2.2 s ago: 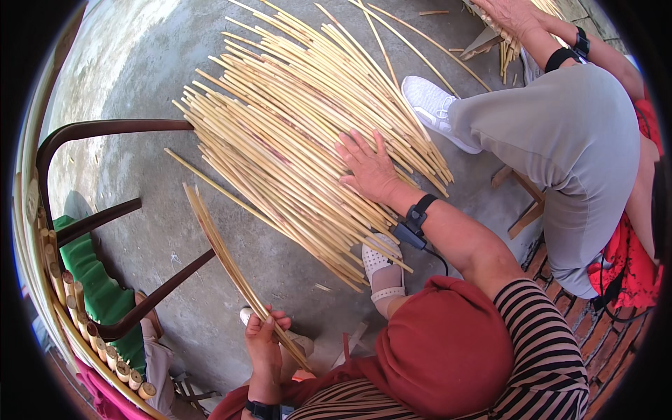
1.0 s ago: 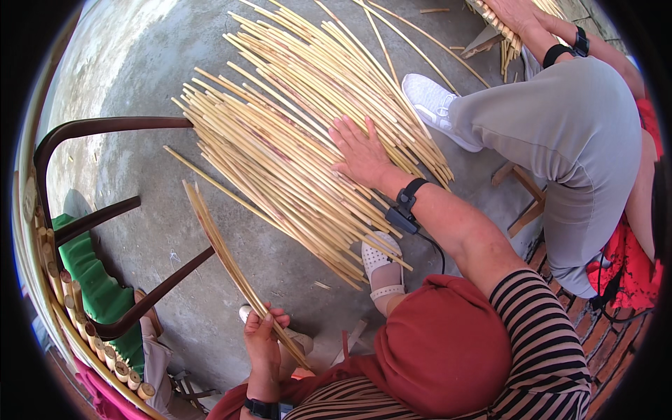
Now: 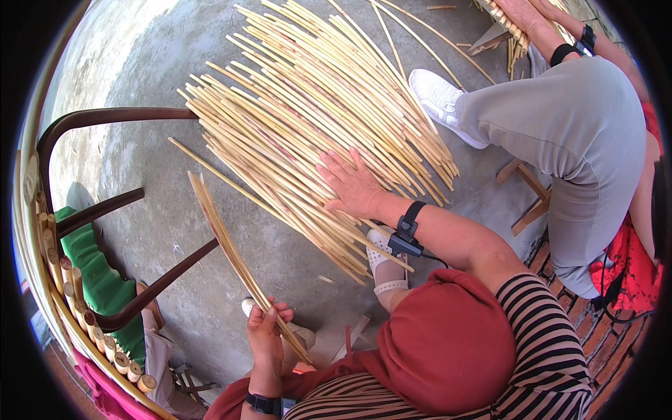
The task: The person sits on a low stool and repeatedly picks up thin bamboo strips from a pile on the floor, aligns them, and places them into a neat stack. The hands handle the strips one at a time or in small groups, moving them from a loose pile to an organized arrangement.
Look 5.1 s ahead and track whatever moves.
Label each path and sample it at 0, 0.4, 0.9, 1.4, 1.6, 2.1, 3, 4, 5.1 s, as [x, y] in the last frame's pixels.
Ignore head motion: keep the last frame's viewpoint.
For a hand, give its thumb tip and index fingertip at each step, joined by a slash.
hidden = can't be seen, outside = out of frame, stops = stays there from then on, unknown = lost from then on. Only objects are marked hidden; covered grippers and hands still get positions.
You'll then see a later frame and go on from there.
small bunch of thin bamboo strips: [243, 274] [242, 274] [242, 274] [242, 274] [243, 274] [244, 272] [268, 263] [292, 247] [326, 245]
brown-mottled bamboo strip: hidden hidden hidden hidden hidden hidden [253, 257] [284, 249] [343, 144]

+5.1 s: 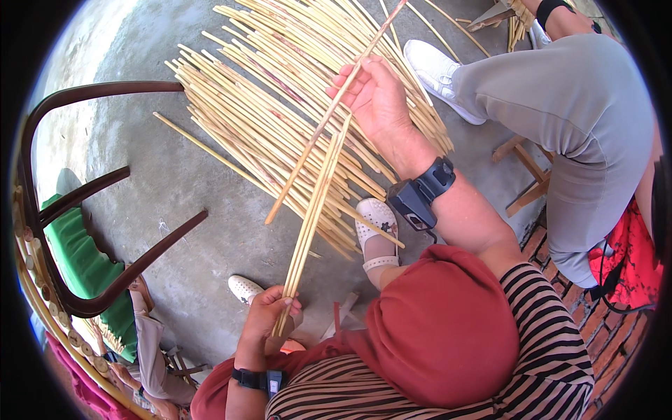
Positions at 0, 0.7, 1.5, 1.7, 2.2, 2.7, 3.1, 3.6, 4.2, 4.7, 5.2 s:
small bunch of thin bamboo strips: [313, 218] [239, 231] [237, 228] [247, 232] [267, 228] [269, 237] [248, 234] [223, 240] stops
thin pale bamboo strip: hidden hidden [325, 102] [327, 105] [266, 215] [275, 232] [273, 206] [337, 93] hidden hidden hidden
left hand: [289, 298]/[295, 294] [273, 289]/[273, 279] [276, 288]/[276, 286] [277, 287]/[279, 283] [287, 282]/[295, 274] [297, 285]/[306, 274] [285, 281]/[293, 274] [246, 278]/[258, 283] stops
right hand: [361, 63]/[354, 64] [318, 135]/[300, 123] [347, 120]/[352, 113] [339, 123]/[344, 116] [282, 251]/[277, 249] [280, 259]/[271, 257] [275, 234]/[277, 233] [341, 108]/[340, 84] [312, 170]/[300, 144] [338, 116]/[335, 106] [290, 184]/[272, 165]

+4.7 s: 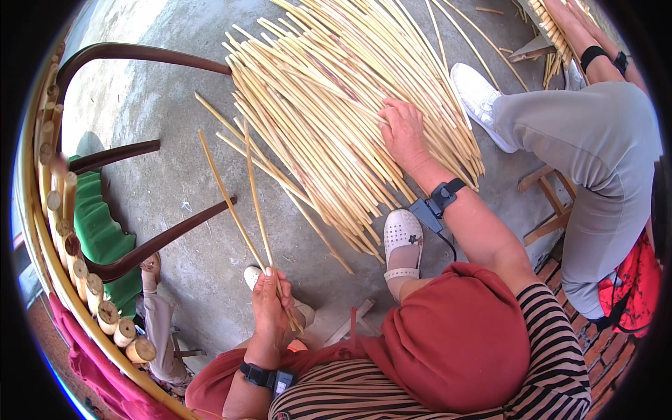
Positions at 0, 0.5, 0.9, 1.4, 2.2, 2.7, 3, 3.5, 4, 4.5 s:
small bunch of thin bamboo strips: [250, 231] [252, 231] [252, 232] [253, 233] [253, 231] [252, 232] [252, 233] [252, 234] [268, 232] [324, 208]
thin tan bamboo strip: hidden hidden hidden hidden hidden hidden hidden [315, 139] [315, 204] [355, 122]
left hand: [268, 269]/[281, 277] [270, 269]/[282, 276] [270, 270]/[282, 277] [271, 270]/[282, 277] [270, 270]/[281, 277] [269, 270]/[281, 277] [270, 271]/[281, 278] [269, 271]/[280, 278] [294, 277]/[299, 274] [306, 277]/[324, 279]
right hand: [384, 125]/[383, 115] [328, 184]/[312, 163] [354, 145]/[347, 115] [377, 115]/[359, 92] [338, 157]/[318, 128] [386, 138]/[384, 109] [387, 137]/[388, 118] [345, 164]/[345, 162] [334, 270]/[337, 272] [376, 197]/[386, 194]

